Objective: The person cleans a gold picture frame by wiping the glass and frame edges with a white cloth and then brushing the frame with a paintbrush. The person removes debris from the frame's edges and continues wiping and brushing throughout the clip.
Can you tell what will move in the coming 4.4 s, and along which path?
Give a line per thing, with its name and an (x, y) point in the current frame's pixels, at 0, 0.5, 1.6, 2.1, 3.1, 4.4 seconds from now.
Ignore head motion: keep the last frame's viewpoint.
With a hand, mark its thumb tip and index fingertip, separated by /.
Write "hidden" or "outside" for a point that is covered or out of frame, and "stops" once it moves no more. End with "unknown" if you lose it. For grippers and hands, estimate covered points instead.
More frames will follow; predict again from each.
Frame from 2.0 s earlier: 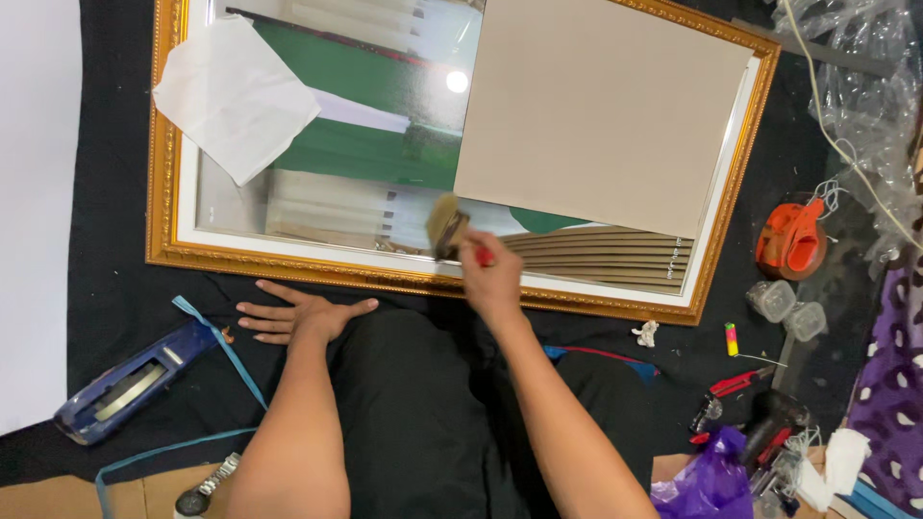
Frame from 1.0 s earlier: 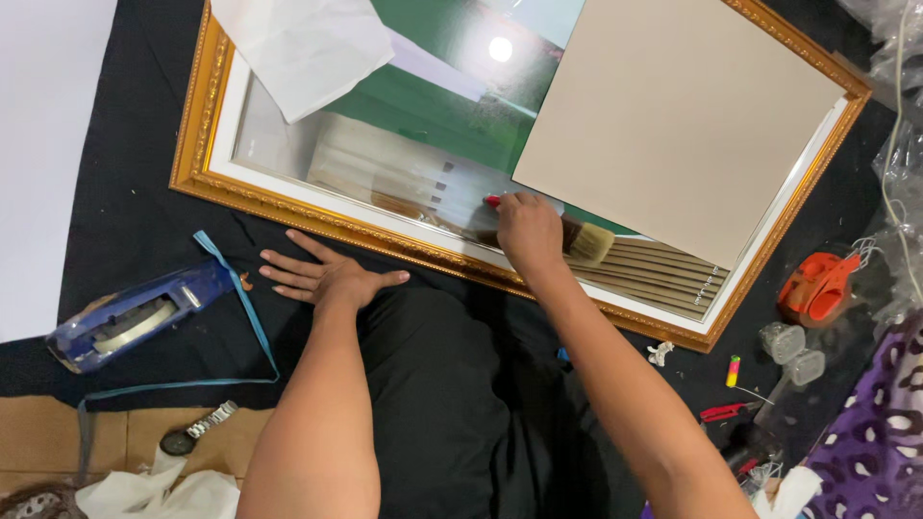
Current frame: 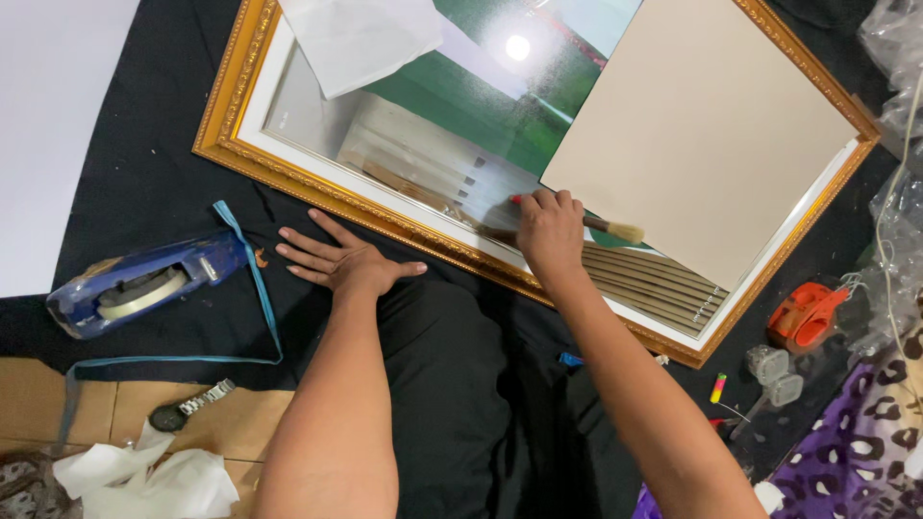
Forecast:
paintbrush with red-tipped wooden handle: (586, 221) (591, 227) (664, 382) (725, 404) (719, 393) (746, 363)
beige cardboard sheet: (698, 130) (698, 130) (698, 130) (704, 131) (656, 146) (683, 157)
left hand: (421, 265)/(301, 214) (423, 267)/(304, 214) (401, 298)/(361, 276) (634, 323)/(666, 268) (597, 304)/(615, 253) (564, 318)/(481, 298)
right hand: (529, 212)/(524, 205) (529, 213)/(527, 210) (691, 407)/(679, 396) (724, 422)/(722, 409) (706, 407)/(715, 396) (758, 339)/(759, 345)

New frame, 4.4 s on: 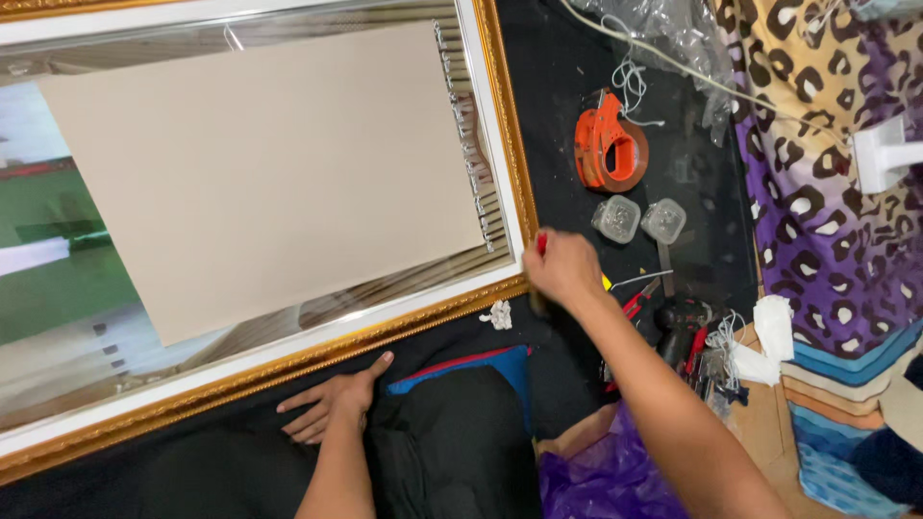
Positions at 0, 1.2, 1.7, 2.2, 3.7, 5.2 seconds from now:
paintbrush with red-tipped wooden handle: (539, 271) (534, 202) (548, 148) (568, 270) (491, 42) outside
left hand: (383, 354)/(291, 407) (386, 365)/(297, 417) (393, 370)/(288, 428) (418, 417)/(330, 394) (499, 51)/(490, 33) outside
right hand: (529, 243)/(540, 243) (537, 186)/(541, 193) (556, 153)/(561, 139) (573, 297)/(572, 284) (533, 171)/(587, 225) (535, 178)/(595, 239)

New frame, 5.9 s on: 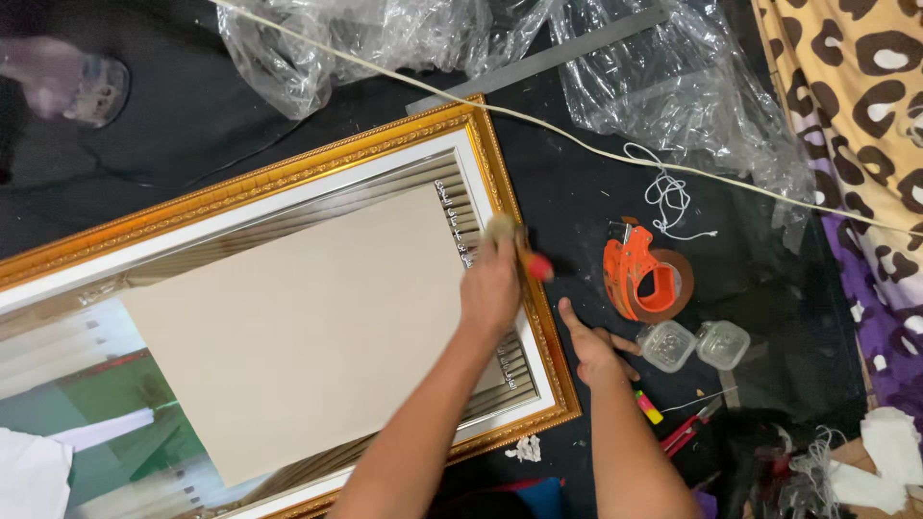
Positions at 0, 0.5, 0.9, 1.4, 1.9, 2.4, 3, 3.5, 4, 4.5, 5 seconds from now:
paintbrush with red-tipped wooden handle: (518, 248) (512, 137) (558, 324) (564, 314) (606, 458) (573, 462) (458, 500) outside (601, 433) (487, 112) (416, 207)
left hand: (514, 263)/(505, 229) (503, 141)/(509, 129) (540, 326)/(547, 310) (551, 311)/(558, 292) (595, 450)/(603, 431) (561, 478)/(572, 457) (451, 509)/(458, 490) outside/(401, 501) (576, 436)/(595, 418) (496, 117)/(491, 100) (445, 220)/(434, 204)
right hand: (559, 294)/(635, 348) (559, 297)/(644, 354) (564, 297)/(644, 357) (584, 322)/(645, 358) (620, 421)/(639, 492) (616, 424)/(593, 443) (618, 422)/(647, 505) (622, 425)/(649, 508) (623, 423)/(588, 448) (609, 414)/(630, 486) (611, 413)/(633, 492)

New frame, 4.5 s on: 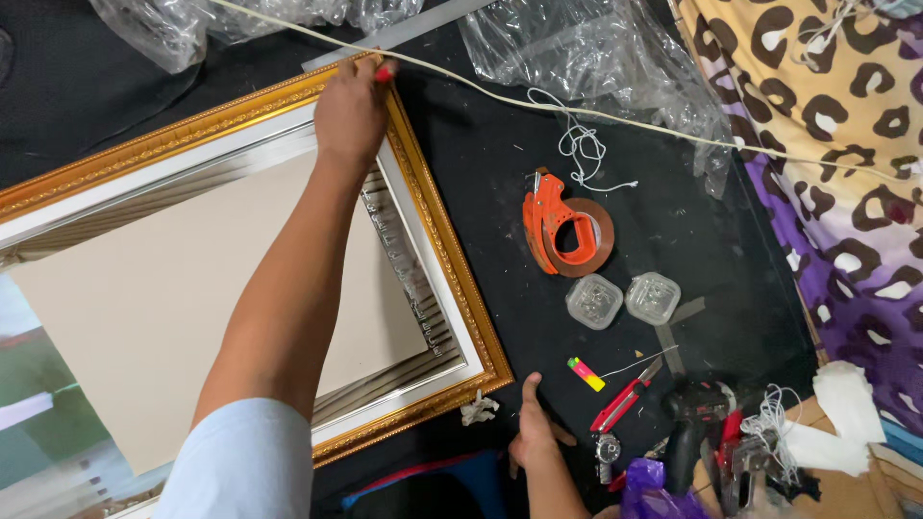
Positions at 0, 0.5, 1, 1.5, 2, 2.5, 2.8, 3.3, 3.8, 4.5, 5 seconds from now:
paintbrush with red-tipped wooden handle: (378, 75) (308, 164) (269, 248) (296, 156) outside (300, 53) (387, 73) (516, 316) (407, 494) (473, 431) (538, 403)
left hand: (387, 79)/(381, 63) (338, 175)/(329, 162) (288, 242)/(290, 232) (317, 158)/(304, 141) outside (311, 78)/(295, 70) (395, 90)/(384, 85) (509, 339)/(498, 329) (422, 509)/(416, 486) (378, 482)/(285, 499) (376, 453)/(279, 499)
right hand: (539, 375)/(567, 446) (541, 373)/(571, 452) (534, 367)/(526, 406) (539, 378)/(556, 435) (544, 375)/(575, 456) (549, 376)/(540, 414) (546, 370)/(529, 402) (554, 352)/(588, 432) (534, 422)/(582, 422) (463, 434)/(471, 423) (526, 419)/(531, 395)

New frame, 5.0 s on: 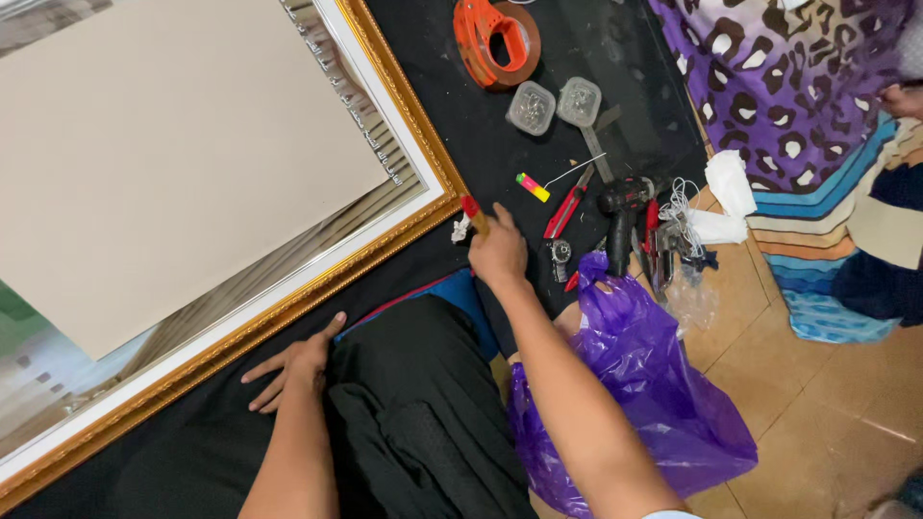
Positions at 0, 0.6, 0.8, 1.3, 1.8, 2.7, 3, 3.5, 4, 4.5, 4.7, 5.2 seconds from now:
paintbrush with red-tipped wooden handle: (480, 226) (496, 240) (490, 216) (423, 240) (437, 169) (444, 203) (441, 212) (349, 296) (329, 290) (311, 305) (259, 333) (115, 426)
left hand: (339, 314)/(244, 388) (340, 321)/(242, 394) (340, 318)/(242, 394) (341, 324)/(253, 395) (344, 331)/(285, 385) (342, 330)/(257, 397) (338, 331)/(250, 401) (342, 335)/(247, 406) (345, 336)/(254, 402) (224, 423)/(184, 420) (105, 498)/outside (115, 483)/outside
right hand: (473, 242)/(472, 224) (490, 220)/(495, 216) (474, 213)/(488, 197) (411, 232)/(412, 218) (423, 166)/(429, 156) (429, 202)/(428, 194) (424, 217)/(425, 208) (353, 263)/(355, 250) (311, 287)/(313, 276) (294, 299)/(292, 287) (253, 328)/(249, 316) (89, 438)/(88, 424)

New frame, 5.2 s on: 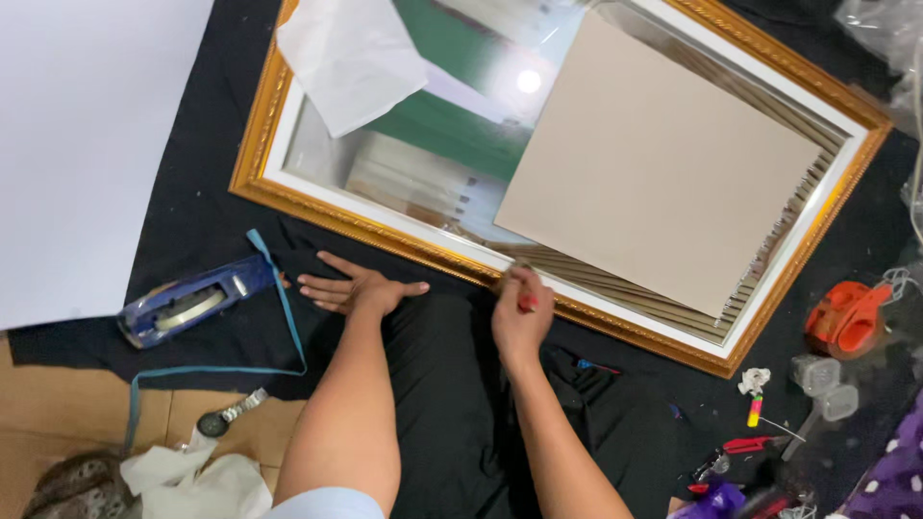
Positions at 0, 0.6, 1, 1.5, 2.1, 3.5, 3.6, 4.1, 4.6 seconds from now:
paintbrush with red-tipped wooden handle: (522, 290) (387, 239) (315, 207) (283, 180) (431, 335) (429, 103) (399, 99) (493, 85) outside
white wiping cloth: (349, 58) (349, 58) (349, 58) (349, 58) (349, 58) (349, 58) (349, 58) (414, 78) (332, 58)
left hand: (423, 287)/(315, 259) (402, 264)/(314, 257) (386, 261)/(319, 260) (403, 261)/(319, 261) (422, 307)/(355, 278) (415, 285)/(313, 245) stops
right hand: (507, 279)/(507, 268) (372, 241)/(366, 231) (296, 214)/(288, 209) (264, 201)/(251, 193) (421, 331)/(431, 297) (399, 93)/(395, 93) (388, 91)/(389, 81) (468, 111)/(423, 96) outside

